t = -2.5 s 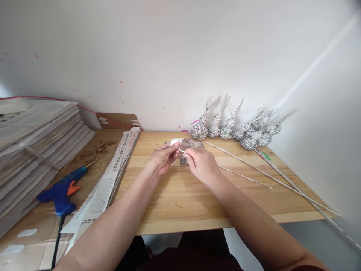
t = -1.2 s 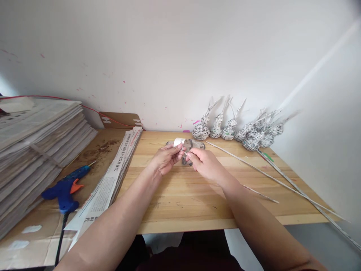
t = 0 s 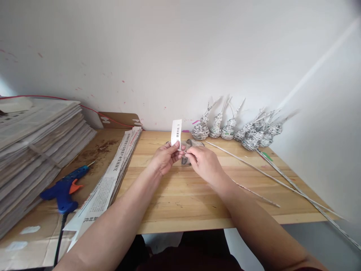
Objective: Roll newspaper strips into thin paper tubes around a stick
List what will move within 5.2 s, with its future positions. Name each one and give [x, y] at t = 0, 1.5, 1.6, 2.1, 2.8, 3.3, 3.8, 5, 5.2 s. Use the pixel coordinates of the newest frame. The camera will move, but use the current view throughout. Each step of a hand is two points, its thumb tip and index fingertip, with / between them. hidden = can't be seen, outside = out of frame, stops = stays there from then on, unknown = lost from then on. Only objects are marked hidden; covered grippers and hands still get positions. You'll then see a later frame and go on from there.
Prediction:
rolled newspaper tube: [232, 181] [227, 176] [230, 177] [227, 177] [225, 171] [225, 172] [229, 177] [226, 168] [226, 170]

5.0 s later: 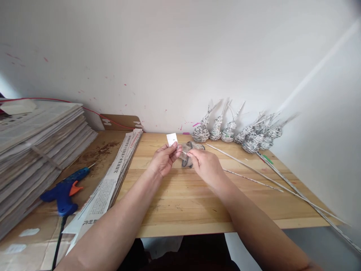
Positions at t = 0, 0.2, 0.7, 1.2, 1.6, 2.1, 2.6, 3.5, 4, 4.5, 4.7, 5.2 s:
rolled newspaper tube: [227, 171] [227, 173] [228, 176] [226, 170] [227, 175] [226, 171] [229, 169] [228, 169] [229, 168] [225, 166] [223, 168] [237, 172]
left hand: [176, 144]/[177, 144] [176, 144]/[176, 144] [176, 144]/[177, 144] [176, 144]/[178, 144] [177, 144]/[178, 144] [176, 143]/[176, 143] [182, 148]/[181, 146] [183, 150]/[180, 147] [181, 149]/[180, 148] [179, 150]/[178, 146] [177, 150]/[177, 146] [184, 151]/[183, 146]
right hand: [189, 154]/[189, 159] [187, 155]/[188, 158] [190, 154]/[189, 161] [188, 155]/[188, 157] [189, 155]/[190, 160] [188, 155]/[190, 160] [191, 152]/[189, 153] [184, 150]/[182, 149] [185, 150]/[182, 148] [184, 151]/[178, 150] [185, 152]/[177, 151] [188, 151]/[185, 151]

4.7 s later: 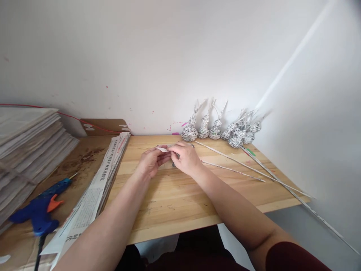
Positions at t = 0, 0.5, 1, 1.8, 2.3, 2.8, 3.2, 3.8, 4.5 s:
rolled newspaper tube: [212, 164] [223, 167] [219, 168] [221, 172] [217, 172] [215, 167] [217, 169] stops
left hand: [166, 151]/[167, 147] [173, 151]/[172, 146] [173, 149]/[172, 147] [171, 148]/[169, 148] [170, 146]/[166, 149] [170, 147]/[166, 148] stops
right hand: [174, 152]/[167, 152] [177, 150]/[175, 150] [175, 150]/[176, 149] [175, 150]/[174, 151] [171, 151]/[171, 151] [173, 149]/[173, 151] [172, 149]/[172, 150] [173, 149]/[173, 151] [174, 150]/[175, 153]

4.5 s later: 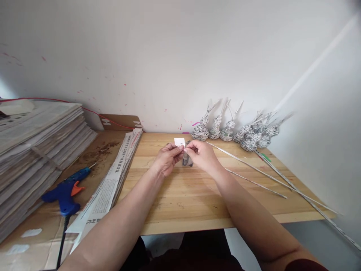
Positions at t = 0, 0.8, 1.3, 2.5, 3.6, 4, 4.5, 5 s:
rolled newspaper tube: [231, 172] [227, 168] [218, 158] [223, 170] [222, 170] [221, 165] [224, 172] [229, 179]
left hand: [184, 147]/[181, 146] [180, 145]/[178, 145] [176, 143]/[174, 143] [175, 141]/[174, 143] [175, 140]/[173, 143] [175, 140]/[173, 142] [176, 142]/[175, 140] [179, 143]/[178, 142]
right hand: [185, 149]/[187, 152] [185, 149]/[184, 150] [184, 149]/[178, 147] [183, 150]/[183, 151] [182, 151]/[183, 151] [182, 150]/[183, 152] [184, 149]/[185, 154] [182, 150]/[183, 150]

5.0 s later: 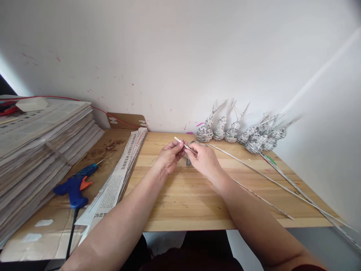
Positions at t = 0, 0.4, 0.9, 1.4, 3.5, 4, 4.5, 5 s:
rolled newspaper tube: [234, 181] [235, 181] [229, 178] [205, 169] [197, 185] [194, 176] [199, 192] [195, 186]
blue hot glue gun: [74, 184] [74, 184] [74, 184] [74, 184] [74, 184] [71, 173] [170, 111] [198, 113]
left hand: [184, 143]/[183, 142] [184, 143]/[183, 141] [184, 142]/[181, 136] [179, 139]/[175, 134] [166, 137]/[164, 137] [173, 139]/[171, 138] [171, 137]/[168, 138] [170, 135]/[169, 135]
right hand: [187, 150]/[187, 150] [189, 147]/[187, 142] [182, 142]/[181, 141] [172, 135]/[173, 137] [78, 178]/[95, 173] [65, 191]/[74, 177] [163, 131]/[161, 125] [188, 120]/[188, 123]

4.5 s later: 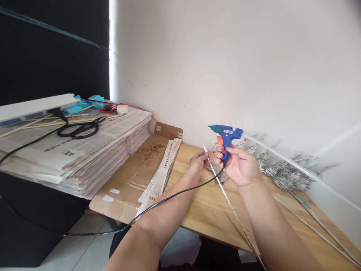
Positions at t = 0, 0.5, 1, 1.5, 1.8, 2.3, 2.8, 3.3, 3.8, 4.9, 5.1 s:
rolled newspaper tube: [231, 206] [228, 200] [226, 192] [225, 194] [225, 194] [225, 195] [224, 195] [224, 194] [224, 195] [219, 185] [218, 183]
blue hot glue gun: [227, 134] [242, 139] [230, 148] [229, 148] [229, 148] [229, 149] [229, 150] [229, 150] [231, 149] [176, 137] [141, 153]
right hand: [224, 146]/[220, 142] [237, 143]/[233, 145] [229, 151]/[224, 154] [228, 153]/[224, 157] [228, 153]/[225, 158] [227, 154]/[225, 159] [227, 155]/[226, 161] [227, 155]/[227, 163] [229, 154]/[227, 160] [175, 144]/[178, 136] [137, 169]/[135, 164]

